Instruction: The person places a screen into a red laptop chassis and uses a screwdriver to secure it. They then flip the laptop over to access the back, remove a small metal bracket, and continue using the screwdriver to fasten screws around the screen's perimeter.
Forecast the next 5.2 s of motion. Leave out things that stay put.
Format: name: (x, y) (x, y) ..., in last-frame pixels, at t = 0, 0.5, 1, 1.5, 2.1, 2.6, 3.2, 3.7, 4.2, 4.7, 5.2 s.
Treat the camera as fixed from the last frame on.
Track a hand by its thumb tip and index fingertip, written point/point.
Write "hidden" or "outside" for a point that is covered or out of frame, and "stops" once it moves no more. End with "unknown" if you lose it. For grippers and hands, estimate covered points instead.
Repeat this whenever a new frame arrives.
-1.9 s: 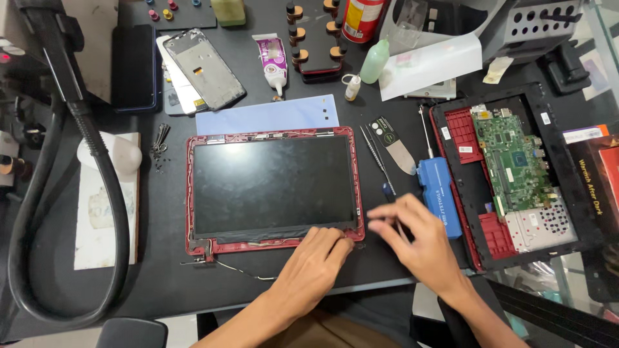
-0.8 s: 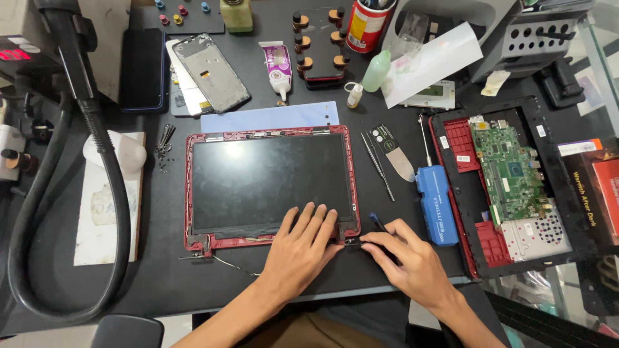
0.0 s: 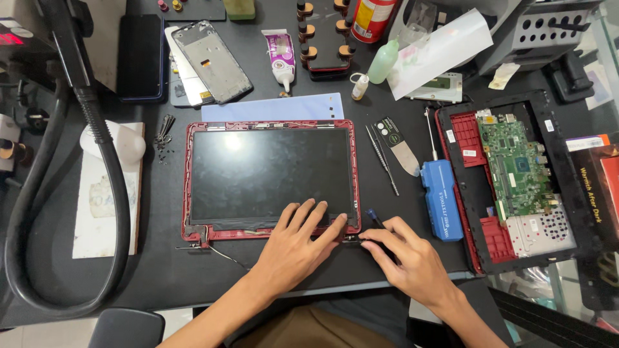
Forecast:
black and blue precision screwdriver: (385, 232) (387, 236) (388, 236) (390, 228) (398, 198) (356, 158) (174, 131) (175, 130) (198, 133) (213, 130) (242, 127)
tiny screw: hidden hidden hidden hidden hidden hidden hidden (120, 172) (154, 177) (163, 179) (185, 183)
left hand: (334, 244)/(342, 215) (333, 244)/(339, 211) (326, 242)/(336, 219) (325, 248)/(340, 221) (335, 255)/(337, 222) (285, 224)/(296, 201) (163, 188)/(156, 172) (165, 182)/(162, 169) (167, 180)/(177, 180) (173, 182)/(179, 184) (189, 189)/(193, 190)
right hand: (367, 247)/(365, 235) (368, 245)/(366, 233) (369, 245)/(367, 233) (363, 253)/(366, 224) (388, 198)/(371, 175) (353, 162)/(356, 119) (180, 138)/(174, 122) (183, 134)/(179, 118) (209, 134)/(207, 115) (222, 125)/(222, 109) (248, 117)/(253, 100)

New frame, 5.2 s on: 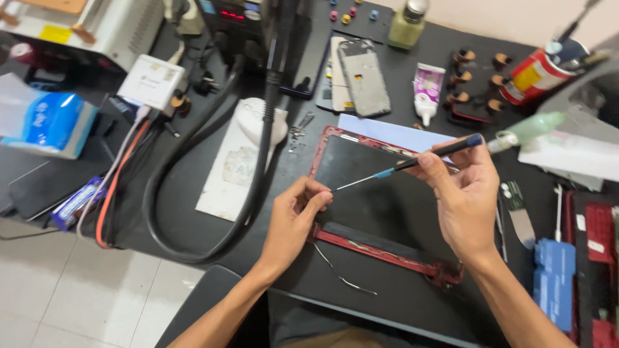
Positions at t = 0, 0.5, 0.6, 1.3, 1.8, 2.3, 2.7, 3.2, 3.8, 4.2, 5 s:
black and blue precision screwdriver: (414, 162) (565, 272) (571, 295) (530, 312) (522, 309) (528, 307) (533, 314) (527, 309) (507, 286) (483, 222) (324, 137)
tiny screw: (333, 190) (469, 252) hidden hidden hidden hidden hidden hidden hidden hidden hidden
left hand: (328, 195)/(327, 197) (403, 295)/(414, 235) (417, 312)/(437, 260) (435, 297)/(456, 278) (435, 296)/(457, 278) (434, 296)/(455, 277) (433, 295)/(455, 277) (433, 295)/(455, 277) (429, 296)/(456, 278) (408, 258)/(407, 235) (308, 202)/(303, 181)
right hand: (427, 157)/(436, 143) (557, 274)/outside (565, 297)/outside (528, 321)/(595, 334) (515, 326)/(580, 333) (529, 321)/(594, 331) (535, 323)/(605, 335) (534, 319)/(596, 327) (504, 298)/(545, 276) (486, 233)/(514, 215) (328, 143)/(336, 126)

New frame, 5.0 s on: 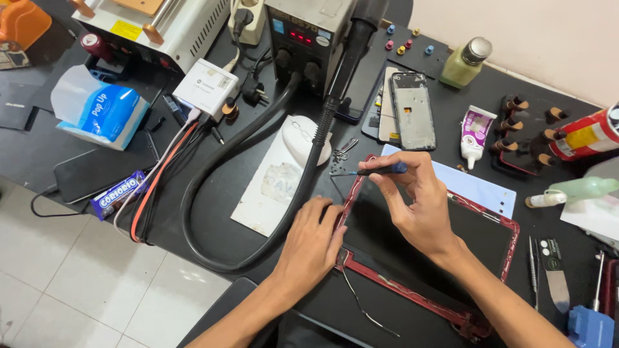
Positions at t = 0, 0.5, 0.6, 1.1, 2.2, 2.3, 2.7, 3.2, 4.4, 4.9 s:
black and blue precision screwdriver: (373, 171) (395, 176) (405, 178) (429, 199) (433, 207) (431, 207) (384, 219) (366, 223) (362, 237) (441, 238)
tiny screw: (330, 175) (333, 188) (336, 192) (349, 215) (350, 216) (350, 216) (347, 229) hidden hidden hidden
left hand: (343, 230)/(340, 209) (342, 225)/(334, 215) (342, 222)/(331, 211) (343, 219)/(342, 210) (348, 222)/(345, 215) (348, 222)/(346, 214) (321, 210)/(325, 179) (305, 194)/(329, 182) (316, 193)/(332, 183) (348, 197)/(341, 183)
right hand: (376, 177)/(387, 163) (403, 180)/(421, 163) (414, 183)/(434, 166) (444, 201)/(466, 184) (446, 205)/(474, 190) (445, 204)/(473, 187) (396, 224)/(427, 207) (371, 235)/(389, 218) (362, 249)/(382, 233) (461, 245)/(501, 228)

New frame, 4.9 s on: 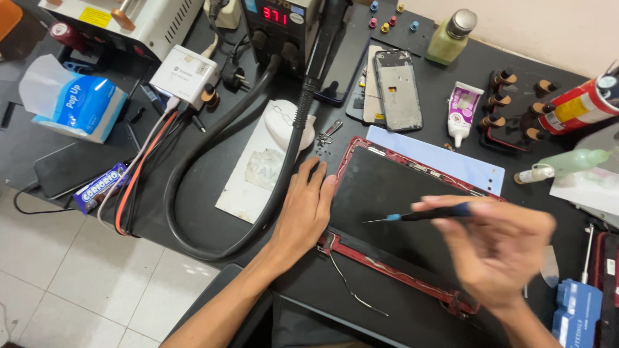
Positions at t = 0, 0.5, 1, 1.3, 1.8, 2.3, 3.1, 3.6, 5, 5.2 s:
black and blue precision screwdriver: (422, 216) (461, 209) (370, 158) (366, 152) (395, 169) (416, 177) (433, 190) (540, 281) (534, 342) (534, 342)
tiny screw: hidden hidden (317, 169) (312, 164) (326, 190) (334, 196) (341, 205) (434, 267) hidden hidden
left hand: (331, 180)/(325, 166) (308, 191)/(311, 173) (312, 208)/(317, 182) (319, 202)/(317, 183) (323, 198)/(315, 183) (330, 201)/(322, 197) (336, 210)/(331, 206) (388, 292)/(388, 223) (417, 305)/(450, 294) (416, 307)/(449, 296)
right hand: (443, 222)/(481, 202) (485, 213)/(541, 207) (392, 165)/(422, 149) (389, 156)/(418, 142) (423, 168)/(460, 152) (451, 177)/(492, 164) (473, 189)/(517, 183) (572, 290)/outside outside outside

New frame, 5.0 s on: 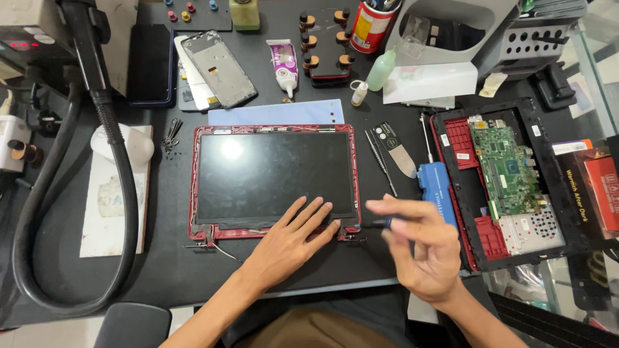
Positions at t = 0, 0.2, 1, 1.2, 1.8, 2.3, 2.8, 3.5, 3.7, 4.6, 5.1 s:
black and blue precision screwdriver: (374, 224) (372, 224) (370, 223) (367, 217) (294, 135) (189, 110) (165, 108) (192, 111) (198, 110) (303, 137) (396, 182)
tiny screw: hidden hidden hidden hidden hidden hidden (124, 141) (148, 158) (150, 157) (243, 183) (350, 190)
left hand: (315, 244)/(334, 221) (316, 247)/(335, 224) (319, 249)/(333, 233) (318, 248)/(334, 232) (203, 173)/(201, 154) (175, 175)/(163, 160) (177, 176)/(164, 161) (168, 166)/(161, 162) (167, 165)/(165, 164) (249, 198)/(242, 181) (323, 249)/(334, 201)
right hand: (381, 238)/(400, 226) (382, 235)/(403, 222) (374, 235)/(400, 220) (367, 235)/(393, 209) (295, 143)/(305, 116) (195, 114)/(198, 91) (172, 113)/(171, 91) (201, 109)/(206, 86) (208, 110)/(215, 84) (317, 138)/(334, 96) (402, 190)/(437, 169)

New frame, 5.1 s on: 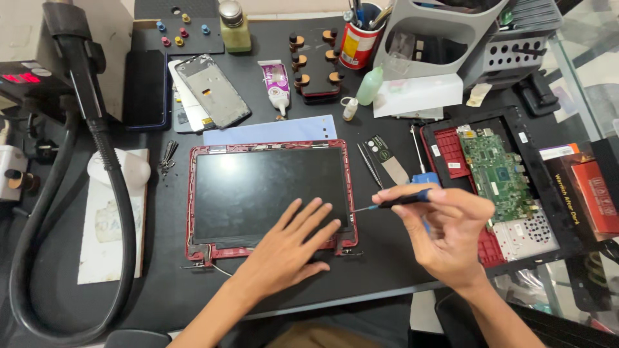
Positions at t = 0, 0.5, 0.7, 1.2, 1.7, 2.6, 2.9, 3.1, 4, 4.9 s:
black and blue precision screwdriver: (395, 202) (380, 211) (380, 212) (389, 217) (386, 217) (344, 176) (241, 138) (180, 136) (166, 127) (169, 136)
left hand: (327, 269)/(335, 220) (333, 256)/(346, 225) (334, 256)/(345, 226) (332, 256)/(345, 226) (333, 257)/(343, 228) (290, 233)/(280, 204) (167, 202)/(155, 186) (171, 202)/(153, 186) (184, 193)/(157, 177) (182, 205)/(162, 188)
right hand: (401, 209)/(434, 189) (389, 218)/(404, 197) (386, 224)/(402, 201) (385, 225)/(413, 208) (389, 222)/(417, 205) (348, 185)/(356, 151) (247, 145)/(250, 117) (190, 142)/(189, 115) (172, 132)/(172, 107) (178, 140)/(179, 116)

